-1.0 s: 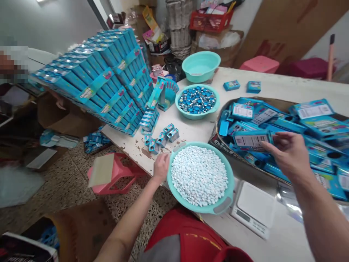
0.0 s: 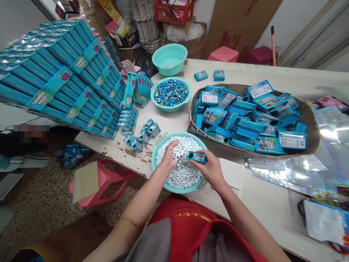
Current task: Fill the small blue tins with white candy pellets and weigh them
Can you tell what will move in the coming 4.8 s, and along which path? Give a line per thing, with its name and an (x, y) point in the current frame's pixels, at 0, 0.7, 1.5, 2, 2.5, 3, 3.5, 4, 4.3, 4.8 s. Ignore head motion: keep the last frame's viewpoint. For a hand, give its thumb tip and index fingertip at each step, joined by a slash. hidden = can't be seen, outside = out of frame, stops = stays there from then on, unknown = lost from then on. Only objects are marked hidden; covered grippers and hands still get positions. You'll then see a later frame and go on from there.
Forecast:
small blue tin: (196, 156) (194, 156) (192, 155) (194, 153) (194, 153) (191, 153) (203, 160) (198, 159) (188, 159) (189, 157)
handful of white candy pellets: (178, 152) (183, 149) (186, 150) (185, 147) hidden hidden hidden (178, 151) (177, 147) (180, 147)
left hand: (180, 141)/(179, 144) (183, 135)/(182, 140) (185, 131)/(184, 138) (186, 130)/(186, 138) (189, 130)/(189, 133) (188, 133)/(188, 136) (188, 148)/(187, 144) (181, 142)/(179, 146) (178, 136)/(176, 139) (181, 133)/(179, 138)
right hand: (191, 160)/(196, 153) (185, 159)/(191, 151) (186, 155)/(188, 149) (187, 154)/(191, 148) (186, 155)/(191, 148) (184, 155)/(189, 148) (194, 164)/(200, 156) (193, 162)/(198, 155) (181, 160)/(186, 153) (183, 159)/(188, 152)

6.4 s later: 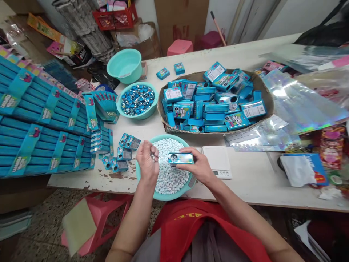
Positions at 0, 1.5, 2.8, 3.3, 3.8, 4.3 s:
small blue tin: (181, 159) (222, 156) stops
small blue tin: hidden (191, 168) (170, 164) (170, 163) (171, 158) (172, 160)
left hand: (150, 139)/(152, 147) (182, 160)/(184, 161) (151, 146)/(152, 151) (151, 142)/(153, 151) (154, 140)/(157, 148) (151, 142)/(156, 144)
right hand: (175, 164)/(179, 152) (194, 179)/(196, 152) (165, 168)/(169, 160) (163, 166)/(168, 157) (165, 165)/(169, 156) (167, 166)/(171, 156)

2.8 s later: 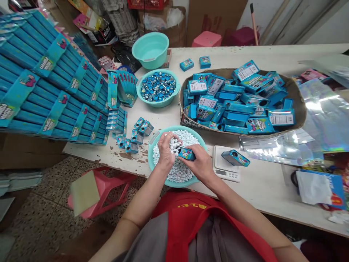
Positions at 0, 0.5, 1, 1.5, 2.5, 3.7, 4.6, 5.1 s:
small blue tin: (186, 154) (186, 152) (188, 148) (189, 149) (198, 152) (189, 147) (189, 149) (192, 152)
handful of white candy pellets: (175, 145) (176, 145) (179, 142) (178, 144) (175, 146) (182, 139) hidden hidden
left hand: (173, 132)/(172, 137) (173, 128)/(173, 137) (177, 127)/(177, 135) (176, 127)/(178, 131) (179, 136)/(177, 139) (179, 123)/(179, 131) (179, 123)/(180, 131) (174, 126)/(174, 133)
right hand: (180, 156)/(185, 149) (179, 154)/(184, 146) (181, 153)/(186, 145) (184, 154)/(189, 145) (193, 154)/(198, 147) (184, 150)/(188, 143) (183, 152)/(188, 143) (187, 157)/(194, 147)

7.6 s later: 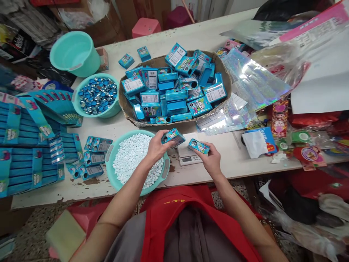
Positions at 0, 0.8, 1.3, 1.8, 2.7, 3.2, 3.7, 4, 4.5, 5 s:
small blue tin: (173, 138) (154, 159) (126, 147) (111, 135) (106, 139) stops
small blue tin: (199, 147) (178, 148) stops
small blue tin: hidden hidden hidden (177, 102) (162, 144) (142, 161) (140, 160) (140, 158) (142, 155) (141, 155)
left hand: (175, 142)/(173, 133) (131, 147)/(142, 149) (129, 151)/(125, 141) (110, 137)/(107, 133) (137, 147)/(138, 148) (112, 149)/(118, 150) (114, 145)/(117, 148) (112, 143)/(116, 144) (112, 142)/(117, 144) (108, 140)/(114, 142)
right hand: (196, 150)/(201, 144) (155, 166)/(160, 156) (151, 146)/(154, 130) (175, 108)/(174, 103) (156, 149)/(162, 140) (141, 164)/(141, 158) (140, 165)/(139, 156) (138, 163)/(140, 154) (137, 161)/(139, 151) (137, 160)/(139, 151)

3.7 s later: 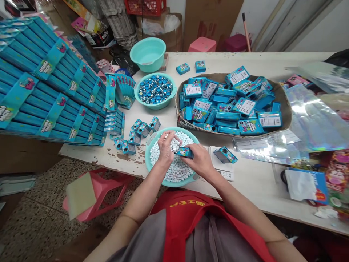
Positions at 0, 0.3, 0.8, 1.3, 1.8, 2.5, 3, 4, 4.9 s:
small blue tin: (184, 152) (184, 150) (187, 148) (187, 148) (185, 148) (192, 152) (193, 150) (181, 150) (183, 149)
left hand: (175, 131)/(172, 134) (174, 129)/(171, 131) (174, 127)/(174, 132) (174, 125)/(173, 129) (177, 126)/(176, 129) (180, 141)/(179, 137) (178, 140)/(176, 143) (171, 127)/(167, 131) (174, 126)/(172, 134)
right hand: (182, 156)/(184, 149) (182, 154)/(185, 147) (182, 152)/(185, 144) (183, 151)/(185, 144) (183, 152)/(185, 145) (191, 156)/(194, 148) (192, 154)/(195, 147) (179, 153)/(181, 146) (182, 153)/(182, 146)

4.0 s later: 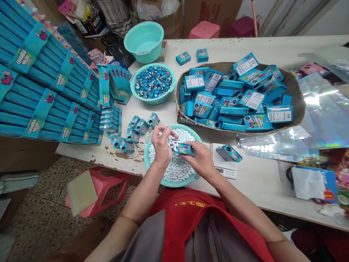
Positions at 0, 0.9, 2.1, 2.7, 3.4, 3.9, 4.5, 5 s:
small blue tin: (182, 148) (185, 148) (194, 151) (197, 165) (243, 181) (245, 185) (266, 181) (269, 193)
left hand: (171, 125)/(166, 129) (174, 124)/(172, 132) (171, 133)/(169, 134) (175, 142)/(173, 142) (173, 140)/(170, 143) (170, 137)/(170, 139) (172, 142)/(173, 141) (227, 148)/(221, 147)
right hand: (180, 152)/(182, 144) (183, 152)/(183, 144) (189, 156)/(193, 146) (195, 173)/(200, 161) (239, 183)/(245, 178) (244, 186)/(248, 181) (264, 182)/(271, 179) (269, 194)/(275, 193)

